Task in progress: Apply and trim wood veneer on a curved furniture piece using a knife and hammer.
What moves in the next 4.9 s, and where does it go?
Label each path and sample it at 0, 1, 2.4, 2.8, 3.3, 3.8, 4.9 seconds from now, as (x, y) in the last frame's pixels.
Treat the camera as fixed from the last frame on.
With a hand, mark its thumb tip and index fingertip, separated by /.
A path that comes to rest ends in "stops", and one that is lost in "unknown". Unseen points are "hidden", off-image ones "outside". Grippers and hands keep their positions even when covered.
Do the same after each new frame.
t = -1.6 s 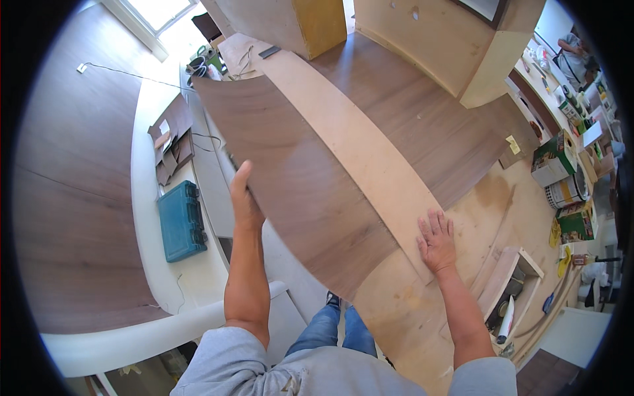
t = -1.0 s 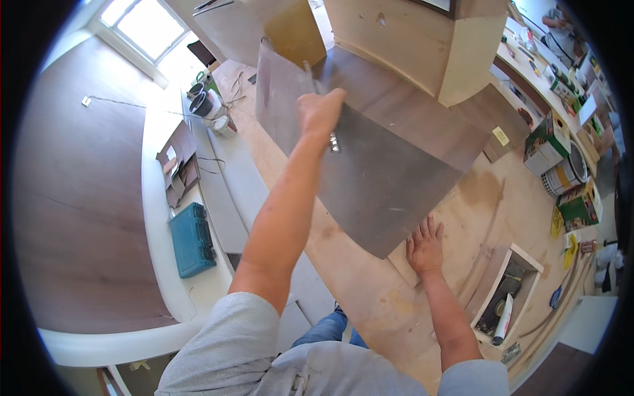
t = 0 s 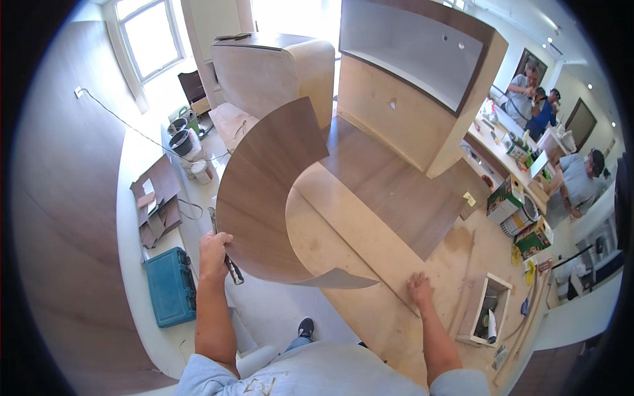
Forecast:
narrow brown veneer sheet: (253, 213) (170, 220) (146, 170) (148, 161) (156, 146) (152, 135) (161, 57)
silver utility knife: (227, 259) (154, 267) (137, 183) (140, 168) (147, 152) (144, 136) (149, 130)
left hand: (226, 236)/(226, 232) (150, 250)/(151, 253) (138, 175)/(136, 177) (142, 162)/(141, 162) (148, 149)/(149, 148) (145, 132)/(146, 132) (149, 126)/(150, 129)
right hand: (405, 280)/(413, 270) (304, 368)/(223, 361) (192, 161)/(200, 147) (206, 129)/(200, 150) (197, 137)/(196, 144) (188, 121)/(187, 127) (174, 53)/(173, 52)

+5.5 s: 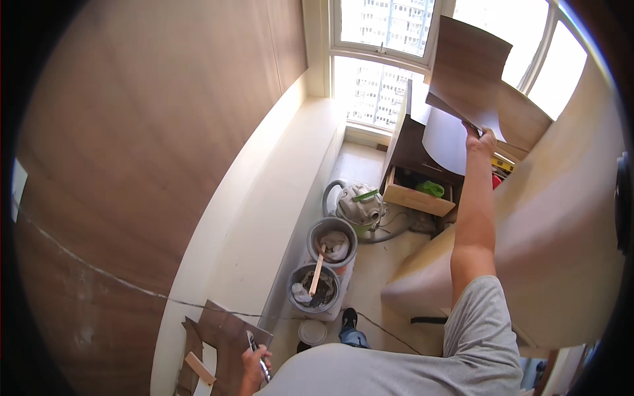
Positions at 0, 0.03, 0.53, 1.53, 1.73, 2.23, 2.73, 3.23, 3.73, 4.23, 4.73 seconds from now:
narrow brown veneer sheet: (466, 74) (464, 78) (460, 101) (475, 102) (476, 114) stops
silver utility knife: (260, 358) (260, 359) (273, 361) (283, 350) (285, 348) (287, 337) (271, 332) (279, 366) outside outside outside
left hand: (265, 344)/(266, 345) (265, 346)/(265, 347) (280, 354)/(281, 358) (286, 342)/(286, 343) (289, 337)/(288, 337) (293, 328)/(291, 327) (277, 325)/(278, 323) (292, 358)/(294, 356) outside outside outside
right hand: (482, 121)/(483, 117) (480, 122)/(481, 119) (470, 133)/(472, 130) (472, 127)/(473, 136) (464, 136)/(466, 141) (443, 169)/(432, 160) outside/(141, 392) outside/(293, 383) outside outside outside

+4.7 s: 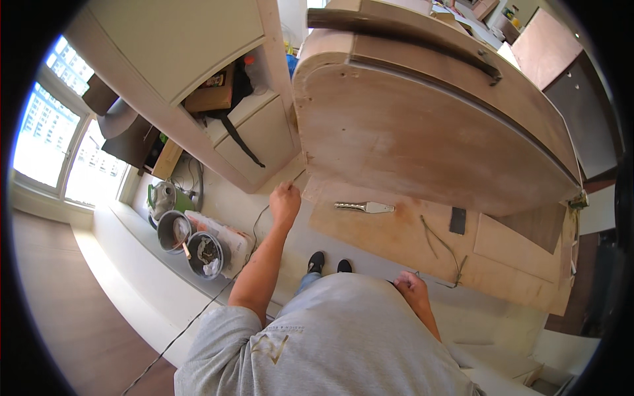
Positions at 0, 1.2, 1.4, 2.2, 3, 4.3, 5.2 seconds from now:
claw hammer: (411, 33) (411, 33) (411, 33) (406, 38) (246, 88) (264, 181) (262, 186)
left hand: (294, 184)/(293, 181) (308, 168)/(306, 168) (303, 170)/(297, 171) (464, 50)/(450, 32) (245, 124)/(248, 105) (289, 186)/(280, 177) (288, 194)/(279, 185)
right hand: (394, 279)/(399, 272) (387, 253)/(394, 242) (381, 240)/(386, 227) (387, 266)/(393, 254) (353, 211)/(395, 191) unknown

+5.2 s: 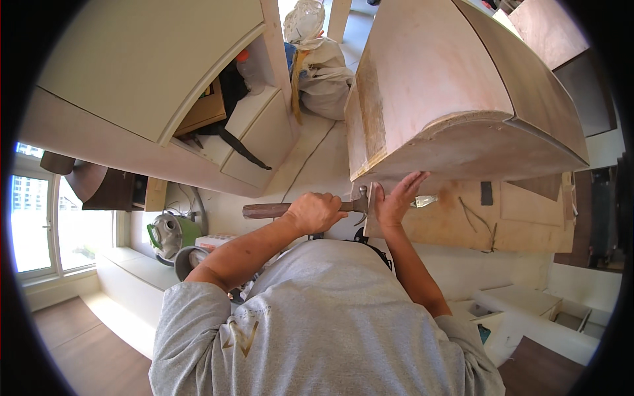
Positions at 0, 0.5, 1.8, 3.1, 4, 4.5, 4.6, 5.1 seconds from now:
claw hammer: (307, 209) (311, 206) (301, 221) (305, 215) (310, 204) (282, 204) (271, 219) (250, 181)
left hand: (343, 214)/(331, 205) (345, 210)/(332, 201) (319, 213)/(307, 213) (341, 218)/(328, 210) (346, 205)/(331, 198) (294, 217)/(281, 214) (282, 234)/(271, 232) (261, 189)/(254, 193)
right hand: (377, 180)/(420, 168) (381, 182)/(420, 168) (360, 174)/(418, 165) (364, 170)/(421, 160) (367, 172)/(421, 161) (387, 204)/(417, 187) (387, 209)/(413, 191) (387, 216)/(407, 195)

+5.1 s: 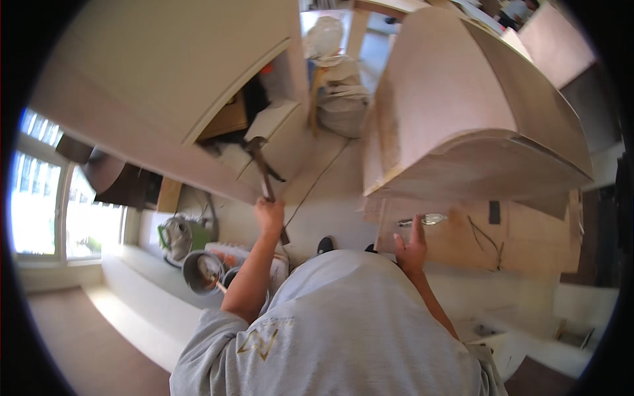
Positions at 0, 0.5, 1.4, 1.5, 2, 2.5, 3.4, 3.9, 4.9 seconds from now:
claw hammer: (268, 191) (297, 153) (533, 82) (558, 110) stops
long light plywood strip: (538, 230) (538, 230) (538, 230) (538, 230) (538, 230) (538, 230) (541, 227) (555, 241) (569, 263)
left hand: (279, 199)/(272, 203) (313, 178)/(297, 180) (536, 80)/(536, 61) (562, 146)/(565, 130) (496, 263)/(497, 258) (497, 217)/(492, 212) (497, 211)/(488, 209) (521, 231)/(515, 232) (545, 260)/(540, 259)
right hand: (399, 233)/(419, 213) (414, 252)/(434, 236) (454, 291)/(464, 281) (458, 300)/(466, 291) (480, 299)/(482, 295) (507, 302)/(504, 301) (541, 268)/(539, 265) (544, 259)/(535, 259) (568, 272)/(566, 265)

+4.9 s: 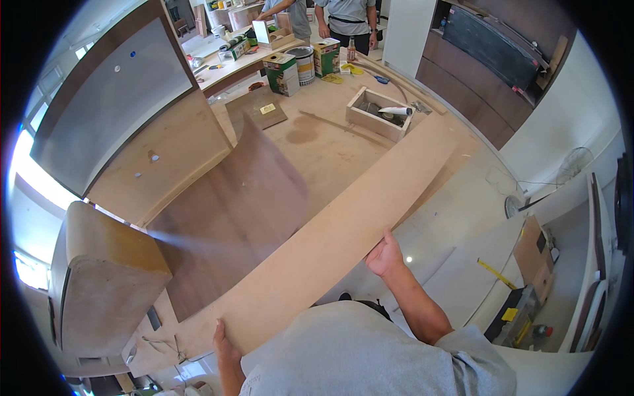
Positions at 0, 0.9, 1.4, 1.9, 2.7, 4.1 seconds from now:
long light plywood strip: (342, 233) (425, 164) (416, 149) (410, 151) stops
wide brown veneer sheet: (233, 218) (233, 218) (233, 218) (233, 218) (223, 221) (284, 216)
left hand: (218, 318)/(231, 311) (355, 191)/(353, 194) (338, 214)/(327, 226) (325, 262)/(320, 270) (76, 251)/(68, 261) (190, 244)/(172, 249)
right hand: (384, 224)/(367, 220) (472, 153)/(463, 154) (432, 167)/(431, 175) (375, 217)/(377, 208) (292, 211)/(310, 221) (388, 202)/(393, 215)

